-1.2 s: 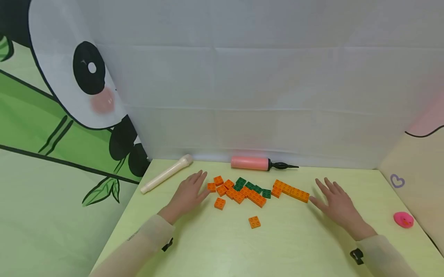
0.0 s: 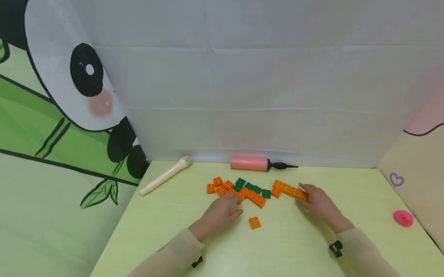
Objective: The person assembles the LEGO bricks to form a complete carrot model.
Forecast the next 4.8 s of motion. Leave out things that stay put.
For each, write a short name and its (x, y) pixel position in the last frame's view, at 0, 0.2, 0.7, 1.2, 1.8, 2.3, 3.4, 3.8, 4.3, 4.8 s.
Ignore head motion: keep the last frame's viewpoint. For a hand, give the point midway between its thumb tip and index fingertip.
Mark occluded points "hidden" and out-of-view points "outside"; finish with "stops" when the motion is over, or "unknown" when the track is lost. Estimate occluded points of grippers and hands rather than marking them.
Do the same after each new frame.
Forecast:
long light-orange brick: (300, 195) (300, 195) (299, 194) (299, 194) (300, 195) (300, 198) (272, 210) (265, 216) (260, 217) (259, 217)
left hand: (236, 205) (241, 211) (248, 220) stops
right hand: (290, 192) (290, 192) (291, 195) (293, 196) (293, 196) (293, 198) (266, 210) (258, 216) (254, 218) (252, 219)

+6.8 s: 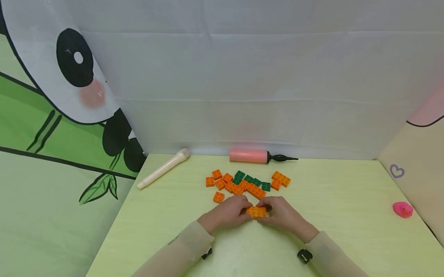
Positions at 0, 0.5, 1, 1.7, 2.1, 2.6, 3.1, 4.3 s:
right hand: (250, 213) (251, 214) (250, 214) (250, 214) (250, 215) (249, 214) (249, 214) (275, 185)

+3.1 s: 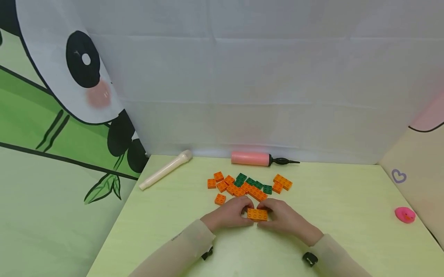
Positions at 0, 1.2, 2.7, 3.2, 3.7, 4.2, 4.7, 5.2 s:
long light-orange brick: (283, 182) (283, 182) (283, 181) (286, 185) (290, 188) (289, 193) (280, 203) (269, 214)
right hand: (251, 216) (277, 187) (276, 181) (278, 185) (281, 187) (280, 193) (270, 203) (258, 214)

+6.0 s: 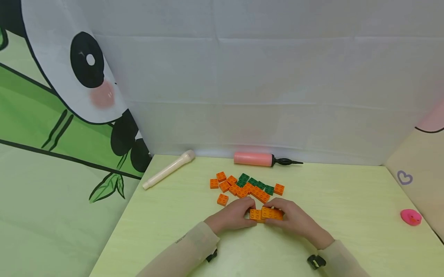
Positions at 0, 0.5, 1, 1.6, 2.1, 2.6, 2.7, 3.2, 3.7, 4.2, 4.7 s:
left hand: (249, 218) (249, 217) (249, 217) (249, 217) (249, 217) (249, 218) (249, 218) (250, 219) (246, 214) (253, 195) (259, 195)

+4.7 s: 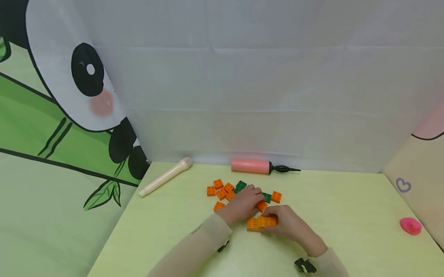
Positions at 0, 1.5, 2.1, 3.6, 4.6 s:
long dark-orange brick: (260, 205) (246, 192) (247, 206) (254, 211) (255, 212)
left hand: (255, 204) (244, 192) (247, 207) (252, 211) (253, 212)

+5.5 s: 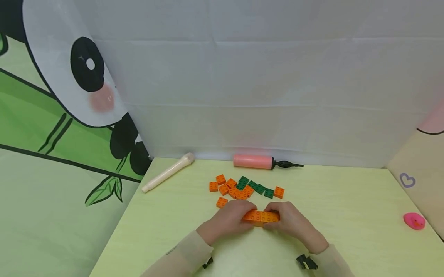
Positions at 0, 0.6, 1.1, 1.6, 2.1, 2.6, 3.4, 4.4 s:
small square dark-orange brick: (222, 202) (222, 202) (222, 202) (226, 202) (238, 204) (244, 210) stops
left hand: (248, 217) (219, 201) (217, 202) (222, 202) (234, 204) (240, 210) (243, 212) (243, 215)

